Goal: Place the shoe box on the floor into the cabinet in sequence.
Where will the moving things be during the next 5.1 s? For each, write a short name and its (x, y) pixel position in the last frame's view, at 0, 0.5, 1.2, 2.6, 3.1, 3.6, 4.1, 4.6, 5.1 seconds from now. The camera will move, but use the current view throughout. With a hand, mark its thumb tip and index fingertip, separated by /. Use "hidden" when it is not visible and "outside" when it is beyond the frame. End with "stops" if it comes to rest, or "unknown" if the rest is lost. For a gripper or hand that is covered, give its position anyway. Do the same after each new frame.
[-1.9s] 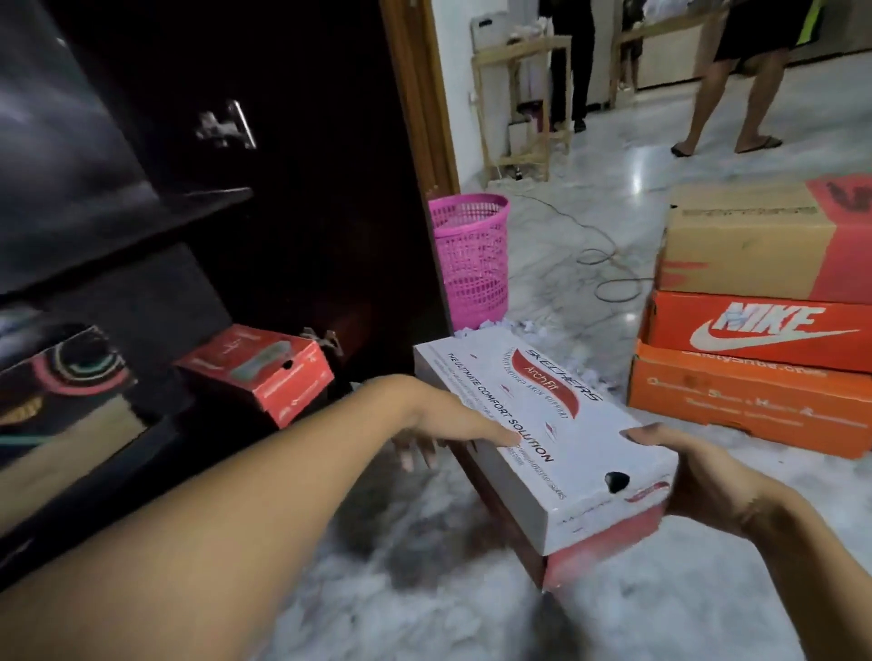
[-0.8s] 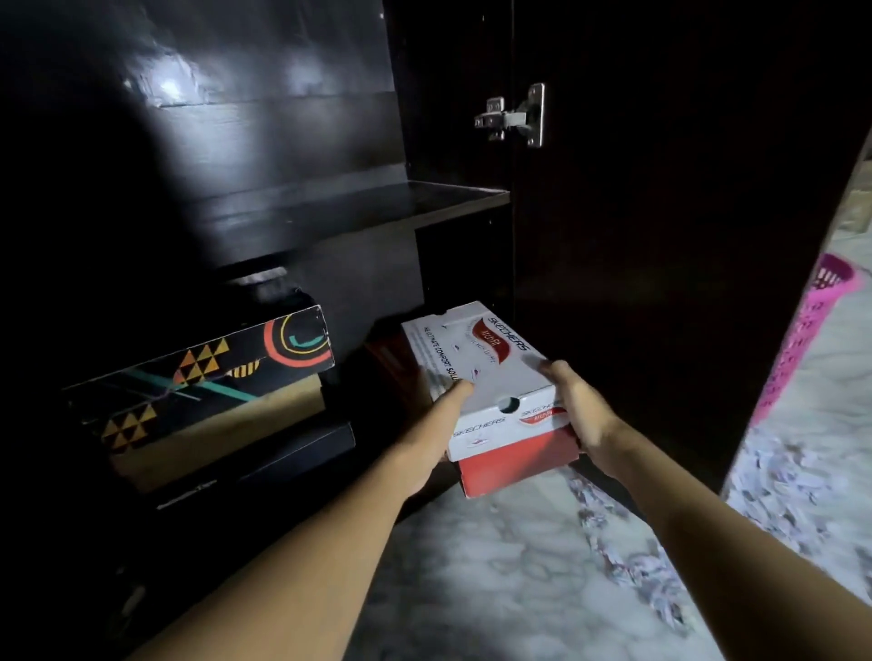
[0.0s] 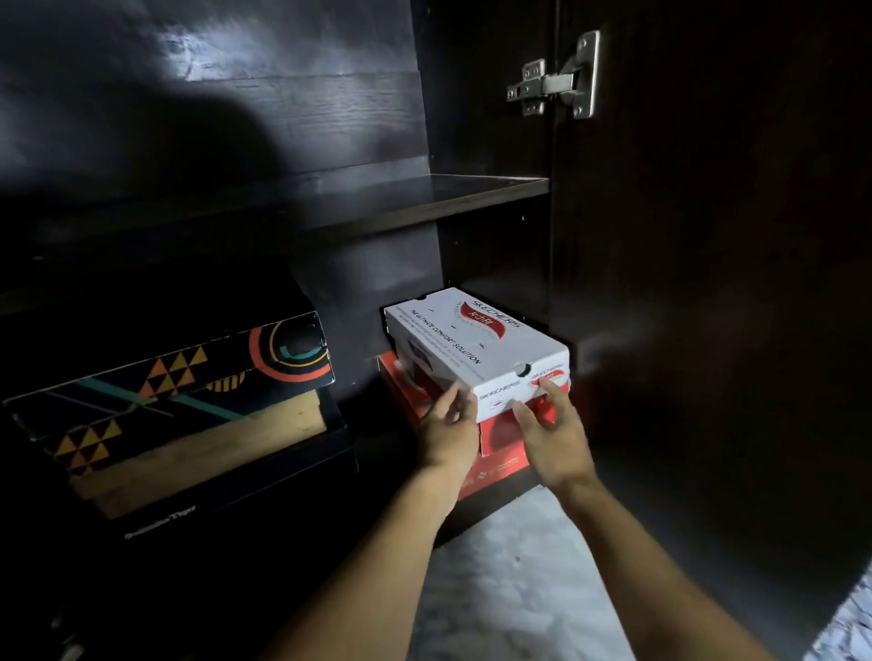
white and red Skechers shoe box: (477, 358) (458, 340) (437, 329) stops
left hand: (476, 397)/(465, 386) (476, 377)/(465, 360) (584, 521)/(578, 524) outside outside outside outside unknown
right hand: (510, 400)/(530, 379) (497, 416)/(502, 369) (729, 612)/(687, 557) unknown

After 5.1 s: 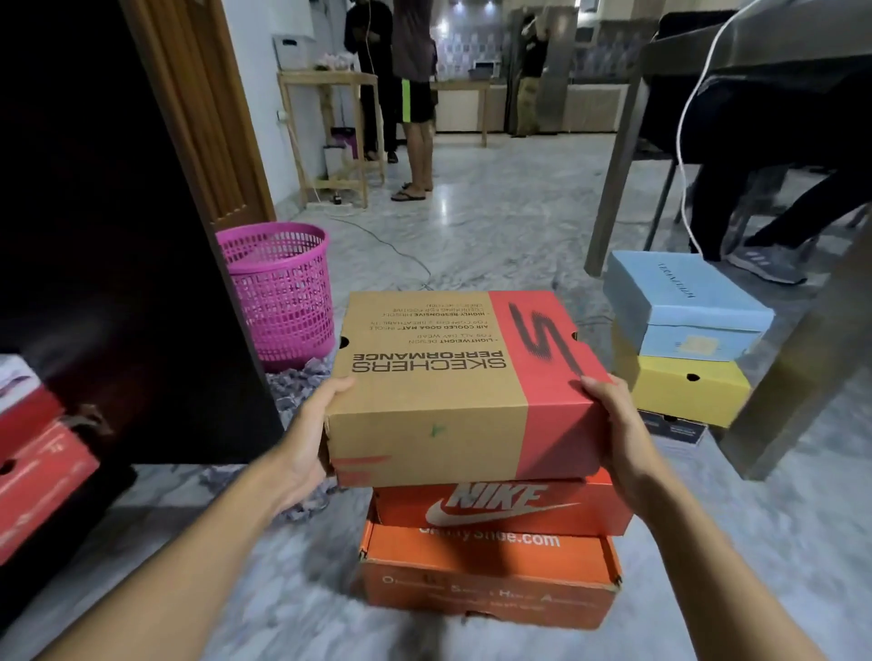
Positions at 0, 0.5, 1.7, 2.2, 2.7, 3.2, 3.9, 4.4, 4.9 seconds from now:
tan and red Skechers shoe box: (466, 384) (261, 416) hidden hidden hidden hidden hidden hidden hidden
red Nike shoe box: (497, 504) (497, 504) (497, 504) (497, 504) (497, 504) (497, 504) (503, 454) (512, 460) (480, 444)
left hand: (352, 380)/(386, 387) (1, 469)/(110, 450) unknown
right hand: (581, 382)/(572, 377) (432, 355)/(394, 356) outside unknown

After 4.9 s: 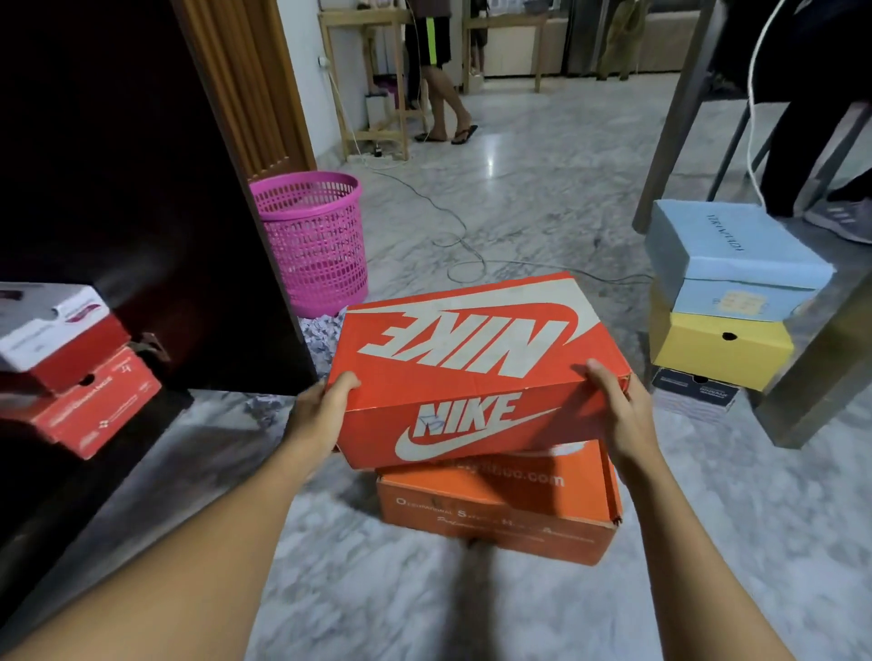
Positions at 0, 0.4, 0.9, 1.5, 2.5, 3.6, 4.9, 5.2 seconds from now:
red Nike shoe box: (474, 371) (289, 323) outside hidden hidden hidden hidden hidden
orange Dr. OSHA shoe box: (499, 502) (499, 502) (499, 502) (499, 502) (499, 502) (499, 502) (478, 465) (445, 435)
left hand: (356, 372)/(362, 391) (111, 334)/(135, 371) outside unknown
right hand: (589, 360)/(576, 357) (455, 277)/(433, 281) (160, 134)/(167, 162) outside outside (349, 375)/(357, 350) (572, 481)/(585, 467) (548, 442)/(562, 429)

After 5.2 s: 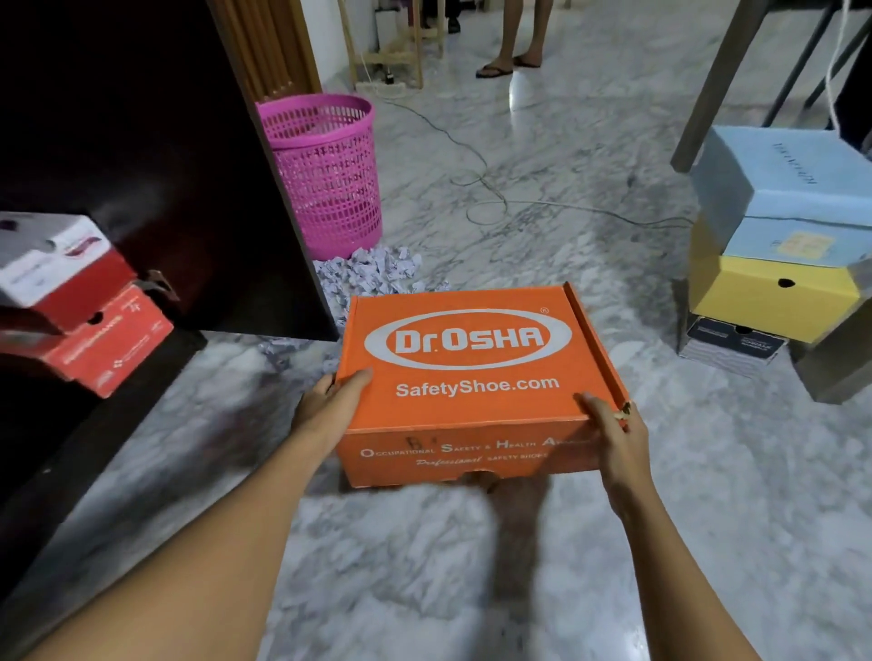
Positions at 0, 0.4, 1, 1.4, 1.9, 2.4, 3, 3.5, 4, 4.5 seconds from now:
orange Dr. OSHA shoe box: (477, 382) (289, 297) hidden hidden hidden hidden hidden hidden hidden hidden
left hand: (367, 364)/(358, 372) (122, 275)/(149, 308) unknown
right hand: (585, 392)/(596, 379) (463, 268)/(459, 280) outside unknown

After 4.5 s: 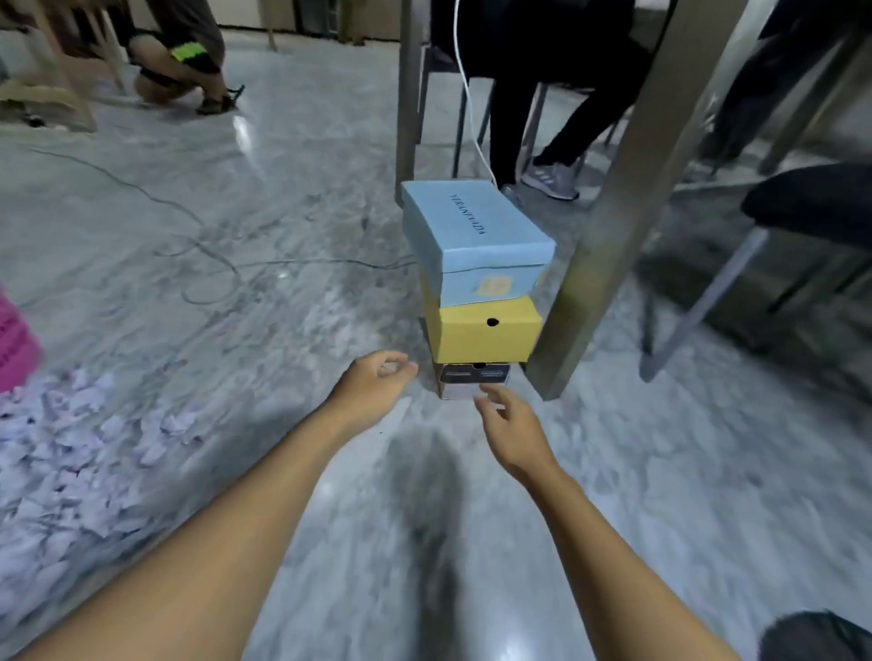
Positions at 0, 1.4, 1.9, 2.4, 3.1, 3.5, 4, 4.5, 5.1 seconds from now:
light blue Veranevada shoe box: (474, 238) (453, 289) (413, 369) (405, 398) (395, 393) (146, 387) hidden hidden hidden
yellow Lace Lynelle shoe box: (482, 327) (461, 402) (426, 525) (416, 586) (416, 586) (416, 586) (416, 586) hidden hidden
black printed shoe box: (473, 377) (442, 452) (398, 600) outside outside outside hidden hidden hidden
left hand: (415, 357)/(413, 357) (420, 387)/(404, 396) (376, 509)/(367, 511) (343, 575)/(342, 559) (320, 420)/(340, 436) outside/(61, 454) unknown
right hand: (477, 392)/(479, 383) (480, 444)/(473, 447) (473, 561)/(446, 555) (520, 529)/(488, 537) (480, 424)/(472, 435) (289, 383)/(272, 388) unknown

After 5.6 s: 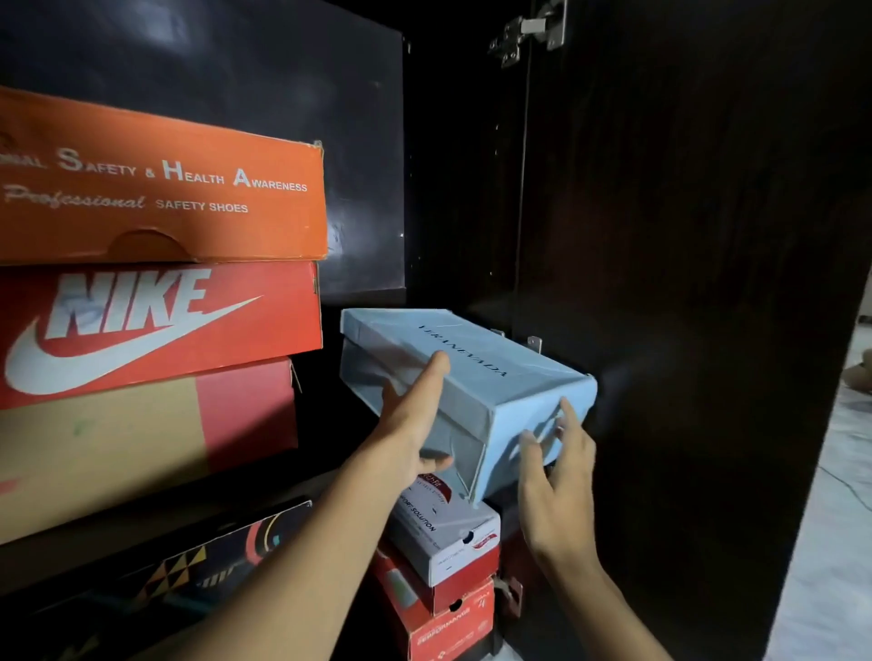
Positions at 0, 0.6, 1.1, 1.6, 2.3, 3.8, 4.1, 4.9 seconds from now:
light blue Veranevada shoe box: (463, 393) (417, 369) (407, 369) (414, 376) stops
left hand: (446, 359)/(424, 381) (400, 338)/(362, 334) (365, 337)/(362, 313) (267, 249)/(278, 177) (401, 410)/(394, 365) unknown
right hand: (527, 431)/(562, 394) (429, 404)/(457, 366) (429, 342)/(443, 337) (281, 337)/(290, 309) (449, 473)/(458, 429) unknown

